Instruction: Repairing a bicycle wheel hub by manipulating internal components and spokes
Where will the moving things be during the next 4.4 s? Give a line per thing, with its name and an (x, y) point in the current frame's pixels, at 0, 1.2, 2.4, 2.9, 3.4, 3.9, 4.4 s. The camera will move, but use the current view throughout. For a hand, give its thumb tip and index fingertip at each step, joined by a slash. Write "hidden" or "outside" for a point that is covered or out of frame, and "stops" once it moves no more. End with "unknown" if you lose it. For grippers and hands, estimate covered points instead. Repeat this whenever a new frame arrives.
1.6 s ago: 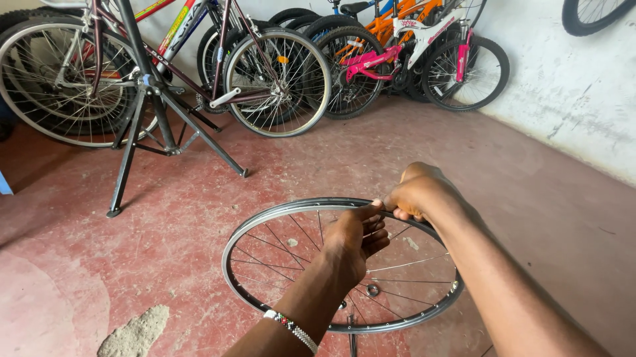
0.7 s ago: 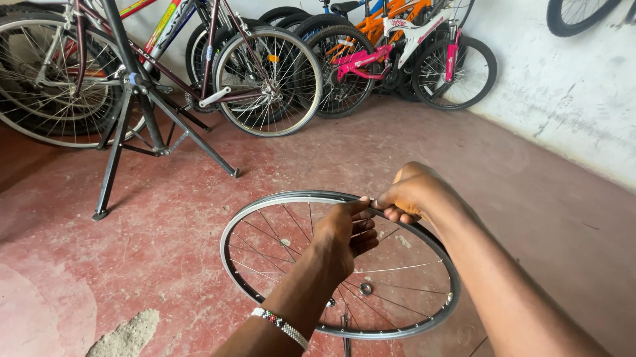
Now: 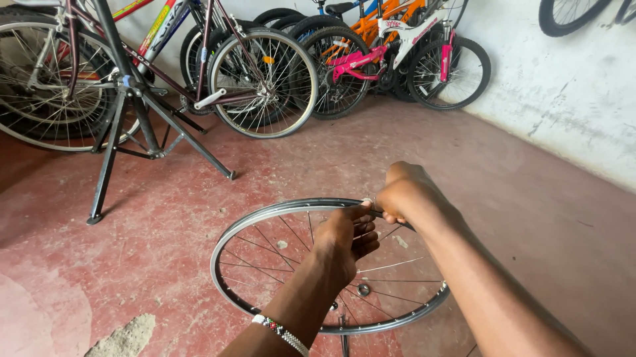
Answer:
left hand: (370, 204)/(370, 217) (368, 208)/(371, 218) (344, 217)/(347, 217) stops
right hand: (384, 208)/(390, 212) (388, 211)/(391, 212) (371, 217)/(360, 208) (360, 217)/(353, 209) stops

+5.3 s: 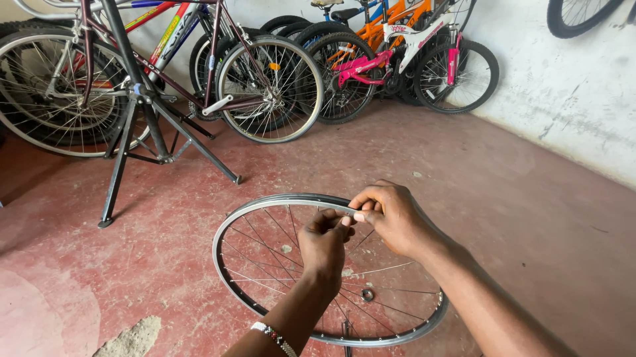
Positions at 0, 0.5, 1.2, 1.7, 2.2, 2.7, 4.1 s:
black spoked bicycle wheel without tire: (330, 270) (327, 270) (327, 270) (314, 268) (307, 272) (306, 269) (317, 265)
left hand: (350, 221)/(348, 216) (345, 218)/(344, 217) (336, 222)/(335, 228) (327, 210)/(336, 202) (326, 209)/(331, 201) (317, 212)/(327, 198) (323, 203)/(327, 192)
right hand: (362, 218)/(354, 213) (357, 216)/(348, 210) (354, 216)/(346, 207) (365, 201)/(366, 196) (338, 221)/(332, 211) (327, 215)/(328, 202) (326, 201)/(324, 205)

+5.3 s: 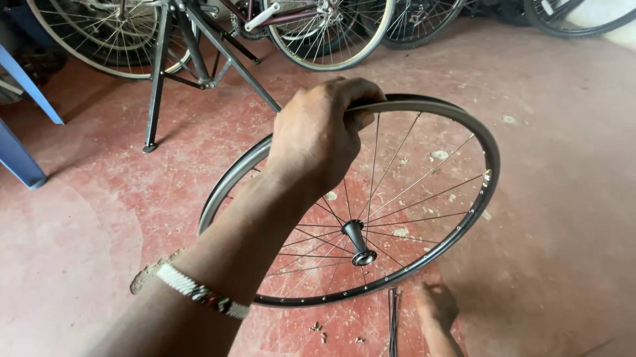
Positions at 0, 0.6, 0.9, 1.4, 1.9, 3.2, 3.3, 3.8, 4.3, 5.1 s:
small round metal spoke wrench: hidden (394, 212) (403, 187) (394, 187) (394, 198) (395, 129) (395, 129) (398, 121) (402, 133) (420, 134)
left hand: (363, 115)/(376, 106) (375, 122)/(392, 109) (382, 123)/(401, 110) (381, 124)/(397, 111) (381, 124)/(398, 113) (379, 124)/(396, 119) (380, 124)/(398, 118) (384, 119)/(399, 120) (394, 123)/(409, 115) (399, 128)/(416, 119)
right hand: (423, 291)/(421, 288) (402, 214)/(398, 200) (410, 192)/(405, 175) (393, 195)/(400, 174) (397, 206)/(401, 193) (397, 150)/(389, 133) (399, 147)/(390, 132) (394, 146)/(399, 136) (382, 144)/(380, 150) (393, 152)/(415, 159)

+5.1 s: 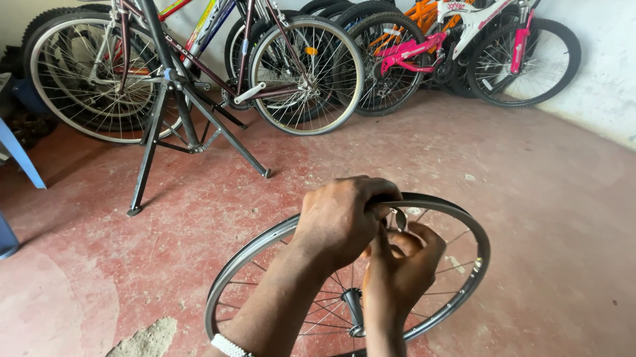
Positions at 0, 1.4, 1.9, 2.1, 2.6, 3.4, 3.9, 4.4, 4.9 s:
black spoked bicycle wheel without tire: (348, 281) (354, 277) (357, 279) (354, 279) (356, 278) (366, 284) (363, 288) (363, 280) (366, 280)
left hand: (379, 211)/(393, 201) (392, 207)/(399, 198) (389, 210)/(401, 203) (388, 207)/(401, 198) (386, 202)/(396, 193) (395, 213)/(410, 199) (394, 215)/(409, 202) (384, 210)/(398, 200) (386, 216)/(403, 201)
right hand: (375, 227)/(395, 232) (379, 237)/(395, 230) (385, 223)/(399, 228) (383, 223)/(379, 226) (390, 219)/(400, 225) (406, 230)/(399, 241) (388, 229)/(381, 231) (380, 227)/(399, 233) (378, 237)/(395, 229)

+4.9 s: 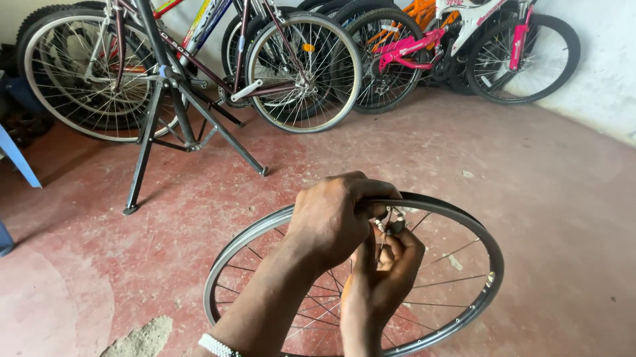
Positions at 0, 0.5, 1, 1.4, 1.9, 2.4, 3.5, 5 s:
left hand: (374, 214)/(391, 198) (376, 213)/(391, 202) (368, 203)/(383, 193) (371, 205)/(384, 198) (374, 210)/(390, 200) (371, 203)/(383, 193) (384, 203)/(393, 198) (395, 206)/(402, 198)
right hand: (366, 235)/(384, 227) (370, 225)/(389, 227) (368, 227)/(385, 225) (392, 229)/(373, 224) (367, 221)/(362, 236) (387, 228)/(376, 218) (384, 224)/(395, 219) (387, 232)/(392, 231)

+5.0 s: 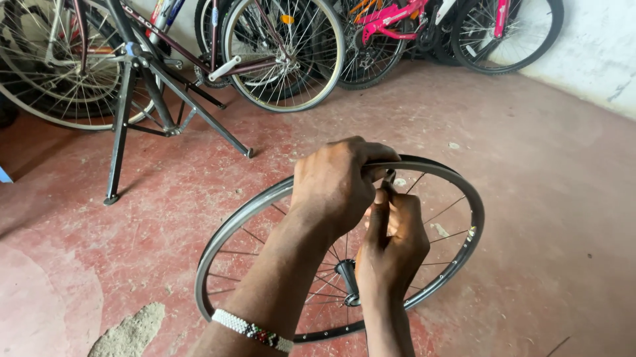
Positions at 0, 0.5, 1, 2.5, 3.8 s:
black spoked bicycle wheel without tire: (340, 250) (354, 251) (350, 249) (338, 246) (335, 241)
small round metal spoke wrench: (389, 180) (407, 188) (397, 188) (384, 184) (375, 189)
left hand: (383, 171)/(391, 163) (399, 175)/(413, 167) (383, 176)/(398, 168) (374, 167)/(384, 163) (363, 168)/(375, 158)
right hand: (377, 199)/(381, 198) (380, 197)/(391, 197) (382, 193)/(413, 196) (389, 200)/(372, 196) (375, 199)/(381, 199)

